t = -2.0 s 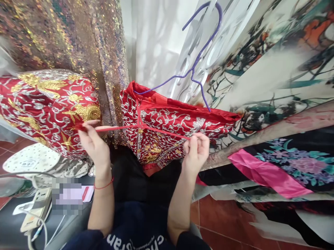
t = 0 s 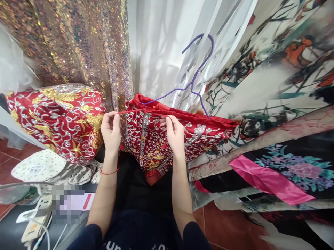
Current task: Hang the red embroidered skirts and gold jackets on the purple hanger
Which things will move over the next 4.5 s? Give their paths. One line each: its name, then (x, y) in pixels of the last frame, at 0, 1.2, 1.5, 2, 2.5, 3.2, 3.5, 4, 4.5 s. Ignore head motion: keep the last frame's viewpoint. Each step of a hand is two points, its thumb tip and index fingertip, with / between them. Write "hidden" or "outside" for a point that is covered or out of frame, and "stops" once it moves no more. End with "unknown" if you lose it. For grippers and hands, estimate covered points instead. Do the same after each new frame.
red skirt with silver embroidery and drawstring: (163, 135) (174, 136) (170, 139) (172, 134) (164, 140) (164, 135) (168, 134) (170, 133) (167, 133)
left hand: (119, 114)/(118, 115) (131, 108)/(137, 110) (151, 129)/(145, 129) (151, 127)/(147, 128) (133, 108)/(133, 108) (129, 98)/(127, 100) (129, 96)/(133, 97) (133, 95)/(132, 95) (130, 87)/(133, 102)
right hand: (167, 117)/(161, 119) (154, 123)/(147, 118) (150, 124)/(140, 124) (149, 122)/(144, 123) (160, 115)/(155, 114) (174, 109)/(170, 107) (188, 120)/(184, 114) (229, 113)/(226, 117) (222, 112)/(219, 117)

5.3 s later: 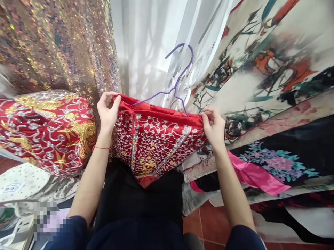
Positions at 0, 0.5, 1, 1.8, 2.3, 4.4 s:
red skirt with silver embroidery and drawstring: (157, 138) (158, 136) (159, 135) (164, 141) stops
red jacket with gold embroidery: (50, 131) (50, 131) (50, 131) (1, 144) (0, 143) (60, 108)
left hand: (120, 94)/(120, 93) (121, 107)/(119, 101) (128, 98)/(119, 91) (98, 152)/(102, 153) (85, 157)/(80, 155) (86, 113)/(86, 99)
right hand: (205, 113)/(201, 112) (200, 124)/(201, 124) (203, 116)/(209, 114) (85, 136)/(87, 128) (93, 99)/(83, 90) (88, 65)/(88, 74)

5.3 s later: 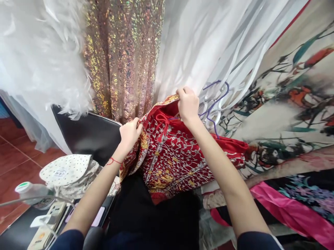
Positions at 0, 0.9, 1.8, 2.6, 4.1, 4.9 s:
red jacket with gold embroidery: (138, 142) (149, 160) (163, 154) (168, 153) (164, 138) (151, 133)
left hand: (140, 123)/(139, 123) (158, 118)/(158, 113) (199, 104)/(192, 113) (212, 105)/(208, 119) (158, 155)/(157, 150) (147, 105)/(140, 104)
right hand: (182, 95)/(175, 94) (184, 111)/(182, 109) (224, 123)/(217, 126) (209, 131)/(211, 133) (218, 127)/(215, 134) (220, 128)/(217, 133)

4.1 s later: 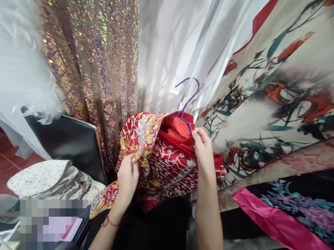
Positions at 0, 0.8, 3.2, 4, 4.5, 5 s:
red jacket with gold embroidery: (138, 142) (122, 137) (125, 156) (132, 152) (129, 143) (125, 146)
left hand: (134, 161)/(135, 156) (121, 107)/(116, 107) (164, 121)/(156, 127) (160, 122)/(162, 116) (129, 122)/(132, 116) (143, 117)/(145, 120)
right hand: (192, 130)/(191, 137) (196, 131)/(195, 136) (190, 138)/(191, 137) (225, 127)/(217, 129) (194, 143)/(197, 140) (203, 146)/(201, 148)

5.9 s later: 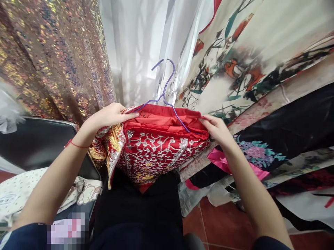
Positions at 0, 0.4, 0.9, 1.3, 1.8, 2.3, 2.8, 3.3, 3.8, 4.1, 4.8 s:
red jacket with gold embroidery: (115, 139) (119, 139) (120, 140) (123, 140) (125, 118) (128, 120) (152, 120) (151, 121) (163, 134) (159, 132) (154, 134)
left hand: (138, 116)/(119, 122) (139, 114)/(127, 121) (138, 111)/(133, 118) (141, 111)/(134, 108) (172, 114)/(174, 115) (177, 109)/(176, 108) (160, 125)/(160, 124) (180, 146)/(179, 149) (167, 146)/(169, 146) (155, 142)/(155, 145) (155, 154)/(153, 157)
right hand: (197, 119)/(195, 123) (209, 124)/(213, 130) (213, 152)/(209, 143) (193, 137)/(188, 135) (199, 152)/(198, 145) (214, 156)/(211, 152) (175, 147)/(174, 146) (193, 125)/(192, 119) (183, 119)/(183, 126) (198, 119)/(200, 127) (186, 137)/(194, 132)

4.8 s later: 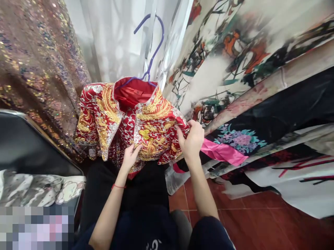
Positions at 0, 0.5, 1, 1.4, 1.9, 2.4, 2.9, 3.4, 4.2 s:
red jacket with gold embroidery: (141, 125) (142, 126) (139, 127) (132, 130) (133, 131) (134, 133) (114, 112) (136, 127) (135, 133)
left hand: (142, 146)/(141, 149) (138, 140)/(134, 145) (135, 156)/(133, 160) (132, 146)/(131, 147) unknown
right hand: (177, 127)/(185, 121) (180, 128)/(187, 127) (177, 116)/(176, 114) (177, 115)/(178, 114) (127, 128)/(127, 119) (114, 102)/(115, 102) (127, 53)/(142, 76) (136, 92)/(140, 95) (154, 128)/(154, 129)

